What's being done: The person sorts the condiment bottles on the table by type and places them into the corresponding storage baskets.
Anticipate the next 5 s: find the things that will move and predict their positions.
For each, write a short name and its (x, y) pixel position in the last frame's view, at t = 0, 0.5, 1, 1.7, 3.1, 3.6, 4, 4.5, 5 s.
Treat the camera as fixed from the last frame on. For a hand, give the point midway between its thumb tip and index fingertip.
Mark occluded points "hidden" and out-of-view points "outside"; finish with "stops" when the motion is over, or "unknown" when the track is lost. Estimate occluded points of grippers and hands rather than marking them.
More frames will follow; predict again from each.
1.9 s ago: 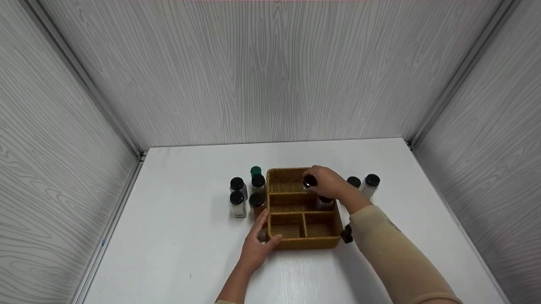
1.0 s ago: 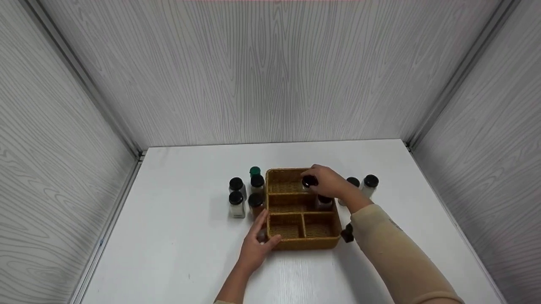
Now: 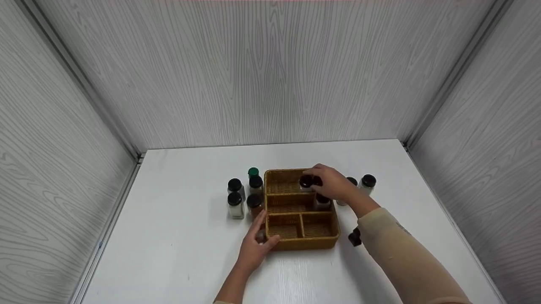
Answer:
right hand: (303, 175) (311, 174) (324, 175) (339, 178) (339, 181) stops

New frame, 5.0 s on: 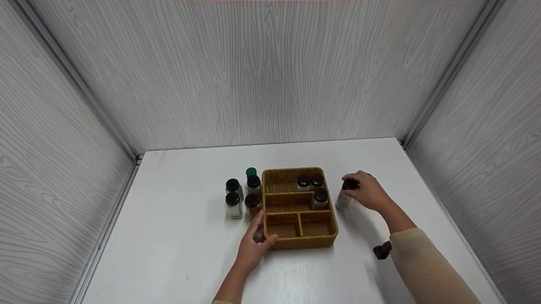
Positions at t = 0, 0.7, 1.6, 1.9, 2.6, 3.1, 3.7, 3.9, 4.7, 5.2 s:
black-capped bottle of pale seasoning: (347, 193) (348, 192) (343, 198) (340, 202) (328, 212) (318, 216) (314, 218) (312, 219) stops
right hand: (338, 182) (340, 181) (334, 188) (330, 191) (317, 202) (309, 208) (304, 211) (302, 212) stops

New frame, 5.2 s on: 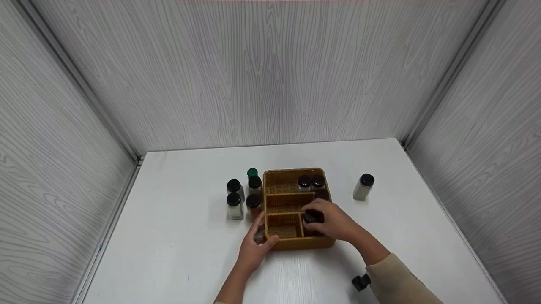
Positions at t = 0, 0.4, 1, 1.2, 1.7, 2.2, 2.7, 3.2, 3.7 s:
right hand: (300, 214) (300, 214) (299, 213) (300, 213) (299, 214) (299, 213) (320, 191) (346, 173) (355, 172)

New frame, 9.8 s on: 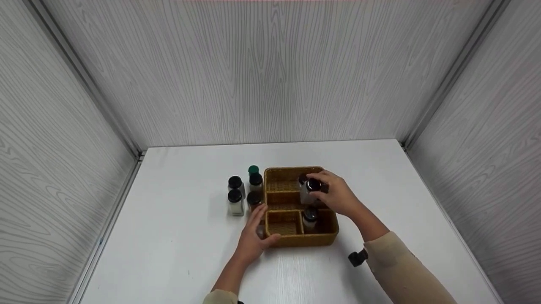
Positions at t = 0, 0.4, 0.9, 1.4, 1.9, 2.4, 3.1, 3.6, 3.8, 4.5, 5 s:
right hand: (304, 181) (303, 183) (302, 185) (301, 187) (300, 189) (299, 191) (300, 186) (308, 183) (313, 183) (323, 195) (326, 206)

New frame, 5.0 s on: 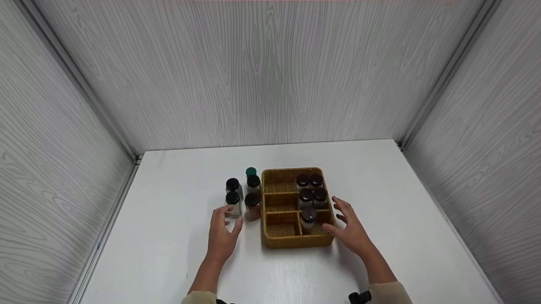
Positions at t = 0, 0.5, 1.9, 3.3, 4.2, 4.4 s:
left hand: (236, 208) (227, 203) (232, 192) (232, 194) stops

